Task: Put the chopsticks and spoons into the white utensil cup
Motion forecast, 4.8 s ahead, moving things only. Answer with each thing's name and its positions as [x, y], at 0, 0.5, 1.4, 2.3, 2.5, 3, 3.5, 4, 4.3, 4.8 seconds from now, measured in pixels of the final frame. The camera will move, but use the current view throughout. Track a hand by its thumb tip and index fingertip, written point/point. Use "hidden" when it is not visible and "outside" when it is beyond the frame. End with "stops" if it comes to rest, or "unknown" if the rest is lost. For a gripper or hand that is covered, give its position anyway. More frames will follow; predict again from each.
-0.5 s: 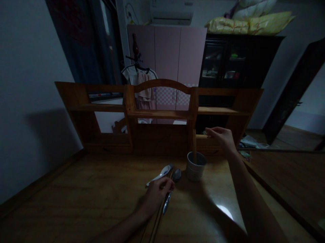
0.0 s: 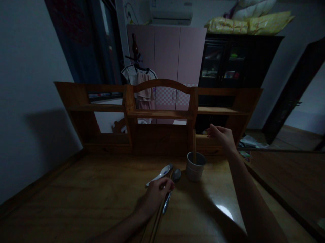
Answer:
wooden chopsticks: hidden hidden hidden hidden hidden [162, 198] [162, 198] [162, 197] [162, 196] [168, 191]
left hand: [172, 180]/[174, 187] [172, 180]/[174, 187] [178, 194]/[173, 206] [164, 178]/[163, 178] [165, 181]/[164, 180] [164, 182]/[162, 181] [161, 183]/[161, 184] [161, 183]/[161, 184] [163, 181]/[163, 181] [165, 175]/[165, 177]
right hand: [211, 124]/[208, 130] [211, 125]/[208, 130] [211, 125]/[207, 131] [184, 148]/[183, 152] [179, 165]/[174, 166] [176, 175]/[170, 174] [176, 179]/[169, 179] [176, 178]/[170, 182] [176, 176]/[171, 178] [182, 177]/[179, 175]

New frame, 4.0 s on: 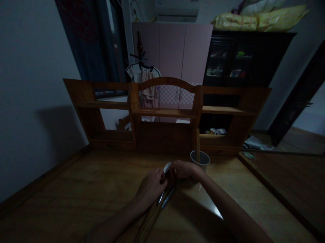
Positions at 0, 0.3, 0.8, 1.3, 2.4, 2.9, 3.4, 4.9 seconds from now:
wooden chopsticks: [165, 194] [165, 192] [171, 187] [178, 177] [199, 173] [199, 173] [197, 172] [184, 170]
single wooden chopstick: hidden hidden hidden hidden hidden hidden [161, 177] [159, 185]
left hand: [164, 180]/[164, 180] [166, 178]/[166, 178] [168, 172]/[168, 174] [167, 172]/[168, 173] [169, 180]/[164, 180] [169, 177]/[166, 180] [166, 165]/[166, 169] [188, 185]/[187, 182]
right hand: [179, 176]/[172, 179] [179, 174]/[174, 175] [186, 174]/[183, 172] [186, 152]/[184, 152] [204, 129]/[202, 138] [204, 129]/[202, 137] [201, 138]/[200, 146] [190, 159]/[191, 160]

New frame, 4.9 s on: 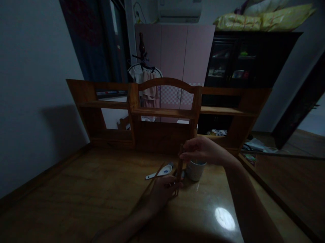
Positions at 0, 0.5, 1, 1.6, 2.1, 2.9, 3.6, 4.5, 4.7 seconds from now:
left hand: [183, 185]/[183, 182] [182, 183]/[182, 182] [183, 184]/[183, 183] [184, 186]/[183, 182] [182, 186]/[184, 183] [183, 186]/[183, 184] [185, 190]/[184, 188] stops
right hand: [183, 159]/[184, 160] [180, 161]/[182, 160] [180, 164]/[178, 159] [181, 160]/[182, 158] [182, 162]/[180, 159] [182, 165]/[181, 162] [183, 166]/[181, 163] [185, 168]/[181, 165] [185, 169]/[182, 165]

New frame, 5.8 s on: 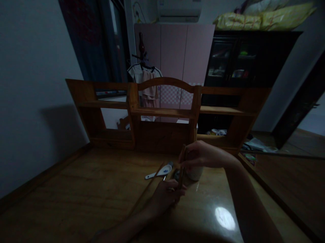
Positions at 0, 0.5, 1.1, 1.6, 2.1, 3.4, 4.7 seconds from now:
left hand: [185, 191]/[185, 191] [185, 193]/[185, 193] [186, 193]/[185, 194] [185, 190]/[186, 190] [186, 192]/[188, 192] [187, 199]/[187, 198] [190, 201]/[189, 200]

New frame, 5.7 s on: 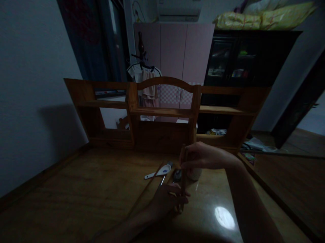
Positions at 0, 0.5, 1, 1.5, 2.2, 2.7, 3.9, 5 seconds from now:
wooden chopsticks: [183, 178] [182, 176] [181, 174] [182, 172] [223, 138] [206, 146] stops
left hand: [188, 200]/[189, 197] [189, 196]/[188, 194] [187, 192]/[186, 193] [186, 192]/[187, 189] [182, 185]/[186, 186] [180, 182]/[186, 187] [182, 184]/[186, 192] [181, 185]/[185, 193]
right hand: [184, 169]/[182, 167] [183, 169]/[181, 168] [182, 165]/[177, 163] [183, 163]/[183, 163] [234, 130]/[231, 128] [207, 140]/[207, 142] [201, 144]/[202, 145] [203, 141]/[202, 144]

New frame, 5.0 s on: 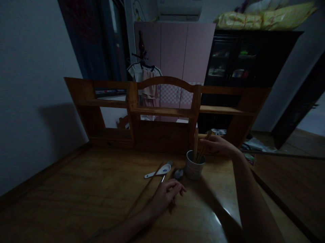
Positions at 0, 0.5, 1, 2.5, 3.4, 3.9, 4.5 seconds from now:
single wooden chopstick: [149, 183] [149, 183] [149, 183] [143, 185] [144, 187] [144, 185] [138, 182]
metal spoon: [176, 176] [175, 179] [171, 180] [168, 173] [170, 183] [168, 182] [167, 185]
metal fork: [163, 180] [163, 180] [163, 180] [168, 166] [167, 166] [168, 166] [162, 181]
left hand: [181, 184]/[185, 192] [176, 183]/[178, 182] [167, 184]/[167, 175] [158, 179]/[166, 166] [163, 180]/[168, 167] [158, 184]/[164, 174] [155, 174]/[157, 171]
right hand: [202, 141]/[201, 144] [206, 133]/[204, 136] unknown

